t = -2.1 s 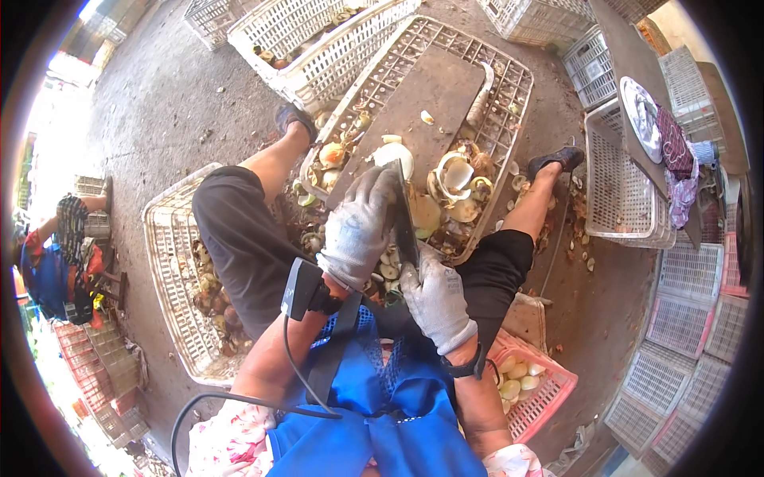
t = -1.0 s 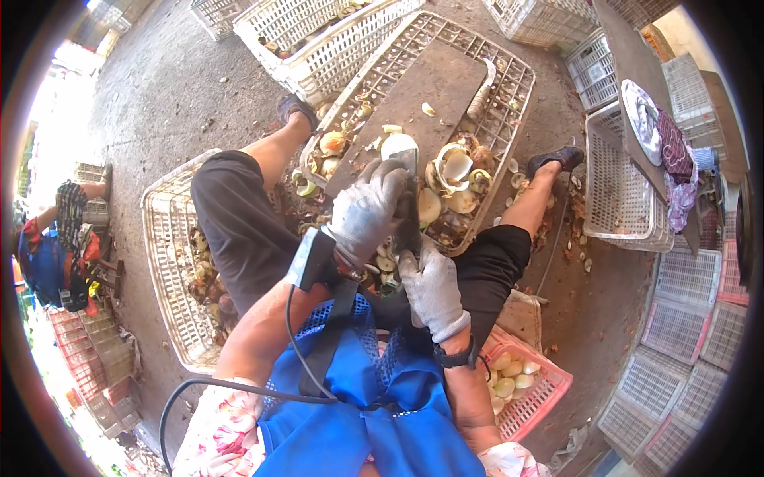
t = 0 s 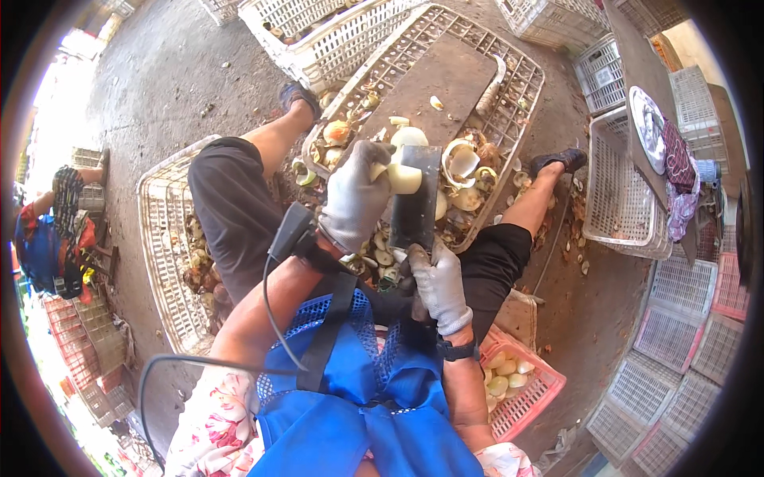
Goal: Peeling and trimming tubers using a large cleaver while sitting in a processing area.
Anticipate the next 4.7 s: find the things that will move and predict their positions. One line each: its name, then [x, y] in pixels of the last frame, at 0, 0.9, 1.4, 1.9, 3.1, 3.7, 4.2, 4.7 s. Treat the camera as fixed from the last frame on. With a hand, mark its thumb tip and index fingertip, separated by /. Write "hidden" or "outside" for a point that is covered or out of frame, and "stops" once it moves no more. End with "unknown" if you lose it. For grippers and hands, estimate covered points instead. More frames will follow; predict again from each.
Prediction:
large steel cleaver: [414, 200] [424, 205] [450, 217] [531, 273] [418, 139] [409, 159] [423, 150] [436, 208]
pale peeled tuber: [405, 179] [414, 186] [452, 179] [547, 234] hidden hidden hidden hidden
greenish tuber with white flesh: hidden hidden hidden hidden hidden hidden [212, 156] [368, 175]
left hand: [385, 177]/[388, 162] [392, 176]/[390, 166] [408, 169]/[399, 157] [404, 177]/[398, 167] [207, 234]/[207, 229] [229, 227]/[225, 221] [225, 165]/[224, 135] [385, 200]/[363, 153]
right hand: [411, 244]/[405, 243] [420, 248]/[416, 258] [460, 243]/[446, 248] [528, 315]/[527, 317] [423, 184]/[426, 180] [411, 208]/[421, 207] [418, 203]/[434, 182] [448, 263]/[454, 240]

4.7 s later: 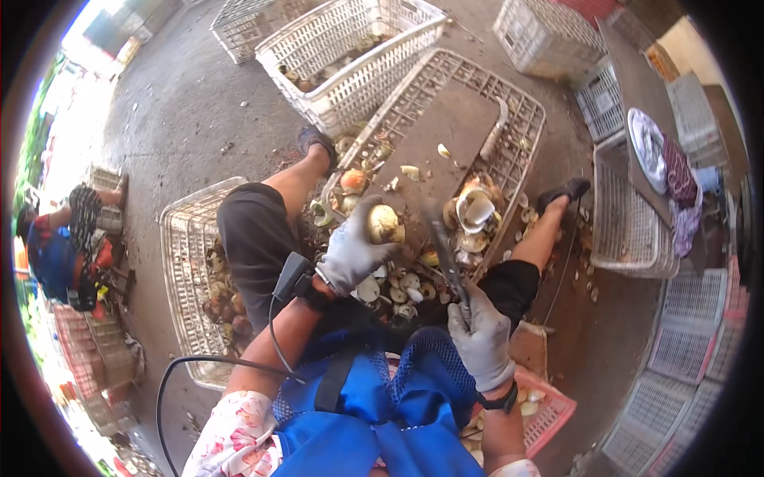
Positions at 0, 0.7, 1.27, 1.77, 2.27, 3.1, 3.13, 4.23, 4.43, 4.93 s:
large steel cleaver: [444, 253] [389, 242] [414, 221] [420, 272] [376, 262] [429, 211] [435, 213] [369, 255] [358, 228] [448, 228]
greenish tuber with white flesh: [382, 223] [389, 226] [386, 227] [371, 231] [368, 237] [365, 234] [366, 234] [379, 242] [378, 240] [381, 234]
left hand: [397, 246]/[376, 202] [398, 251]/[375, 211] [393, 246]/[383, 203] [388, 252]/[362, 210] [381, 271]/[361, 226] [389, 251]/[352, 215] [388, 250]/[349, 214] [394, 272]/[364, 230] [393, 266]/[364, 232] [397, 245]/[364, 208]
right hand: [456, 303]/[461, 281] [429, 304]/[430, 274] [420, 272]/[425, 259] [430, 327]/[435, 303] [424, 328]/[424, 295] [418, 274]/[422, 259] [422, 283]/[427, 267] [425, 308]/[420, 280] [409, 276]/[406, 254] [445, 293]/[443, 288]

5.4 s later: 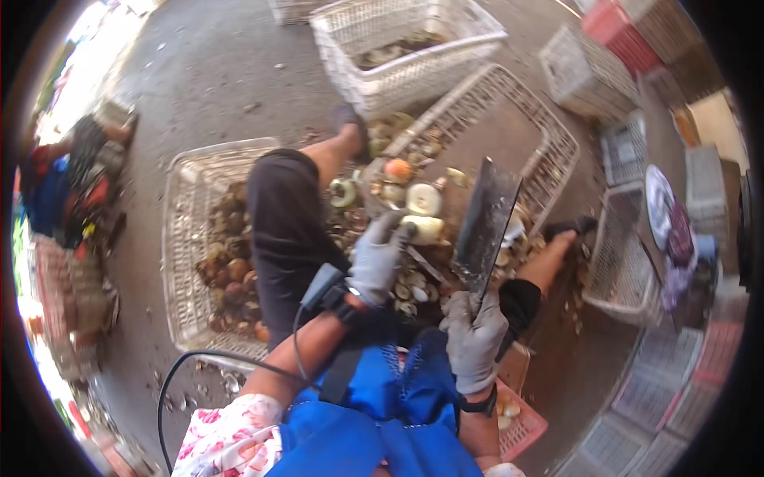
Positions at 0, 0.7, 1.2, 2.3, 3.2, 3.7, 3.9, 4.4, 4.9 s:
large steel cleaver: [485, 223] [520, 214] outside [536, 22] [102, 115] [404, 173] [457, 218] [454, 242] [460, 242]
greenish tuber with white flesh: [424, 230] [470, 243] [433, 242] [461, 250] hidden hidden hidden hidden [435, 236]
left hand: [410, 227]/[407, 215] [449, 256]/[454, 230] [413, 257]/[422, 228] [437, 269]/[451, 235] [421, 251]/[425, 231] [438, 242]/[444, 228] [435, 245]/[440, 222] [430, 254]/[437, 226] [423, 238]/[427, 218]
right hand: [457, 296]/[458, 296] [489, 277]/[489, 270] [557, 19]/[557, 23] [541, 78]/[542, 85] [114, 137]/[122, 128] [376, 249]/[385, 229] [425, 276]/[428, 260] [443, 306]/[443, 290] [445, 308]/[456, 290]

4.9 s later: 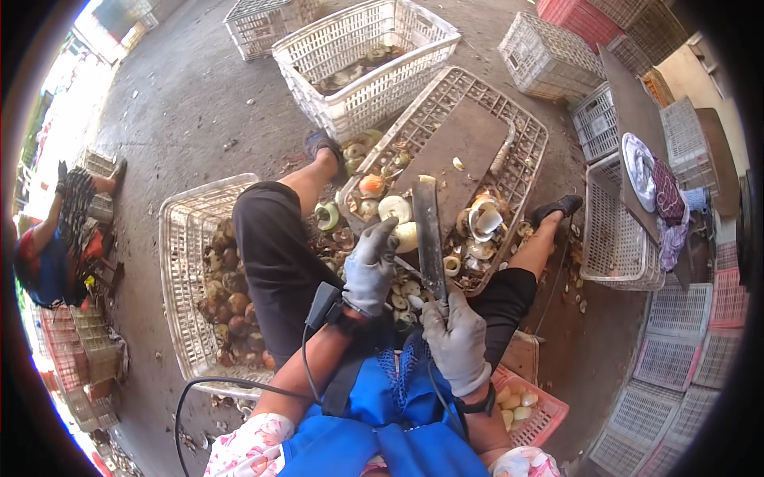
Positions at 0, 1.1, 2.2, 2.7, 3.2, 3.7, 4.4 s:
large steel cleaver: [429, 236] [411, 235] [425, 223] [428, 220] [456, 223] [444, 238] [481, 254]
greenish tuber with white flesh: [405, 236] [397, 236] hidden hidden hidden [421, 240] [482, 227]
left hand: [394, 240]/[394, 221] [388, 253]/[388, 225] [422, 254]/[420, 233] [430, 242]/[426, 217] [441, 240]/[437, 223] [395, 245]/[396, 228] [413, 244]/[400, 230]
right hand: [428, 303]/[435, 284] [415, 289]/[416, 293] [448, 274]/[452, 260] [435, 283]/[445, 261] [449, 284]/[463, 257] [438, 290]/[437, 299] [480, 284]/[469, 274]

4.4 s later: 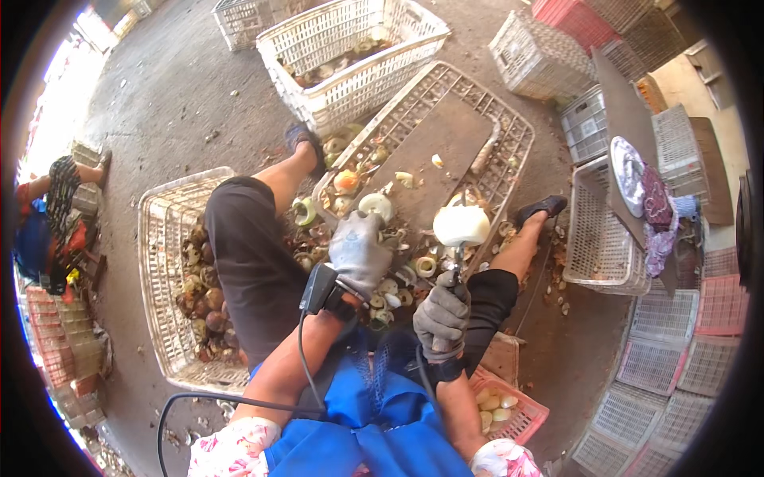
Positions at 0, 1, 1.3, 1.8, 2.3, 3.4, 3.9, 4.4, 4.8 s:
large steel cleaver: [460, 253] [420, 284] [439, 270] [428, 282] [432, 282] [493, 266] [461, 222] [484, 252] [419, 200]
greenish tuber with white flesh: [461, 225] [426, 251] [443, 239] [433, 250] [438, 249] [368, 249] [455, 300] hidden hidden
left hand: [391, 241]/[379, 226] [397, 254]/[402, 238] [405, 260]/[407, 249] [407, 274]/[411, 245] [416, 269]/[415, 248] [369, 243]/[382, 226] [463, 309]/[470, 260] [215, 246]/[215, 244] [199, 316]/[199, 309]
right hand: [458, 284]/[445, 273] [430, 317]/[422, 336] [444, 306]/[447, 330] [424, 317]/[435, 329] [431, 318]/[438, 330] [433, 332]/[429, 323] [414, 278]/[411, 269] [455, 300]/[451, 302] [429, 246]/[434, 244]

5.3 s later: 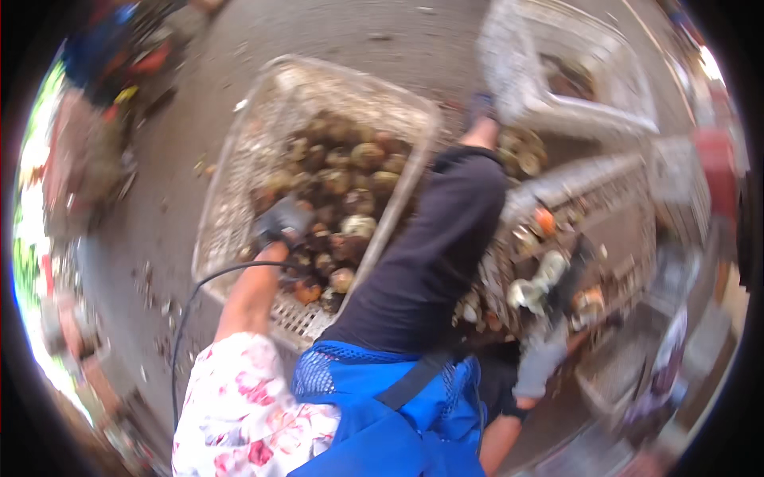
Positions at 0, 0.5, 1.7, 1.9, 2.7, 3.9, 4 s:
large steel cleaver: [568, 277] [554, 277] [516, 320] [521, 289] [528, 312] [536, 271] [536, 267]
reddish-brown tuber: hidden [290, 164] [521, 282] [524, 284] [530, 272] [518, 291] [520, 293]
left hand: [310, 220]/[303, 205] [307, 184]/[297, 147] [510, 299]/[520, 261] [512, 305]/[517, 267] [510, 276]/[548, 242] [510, 312]/[525, 272] [508, 314]/[529, 275]
right hand: [541, 316]/[550, 307] [550, 305]/[559, 291] [507, 381]/[527, 359] [515, 358]/[531, 338] [506, 350]/[510, 339] [531, 317]/[531, 312] [529, 312]/[529, 309]

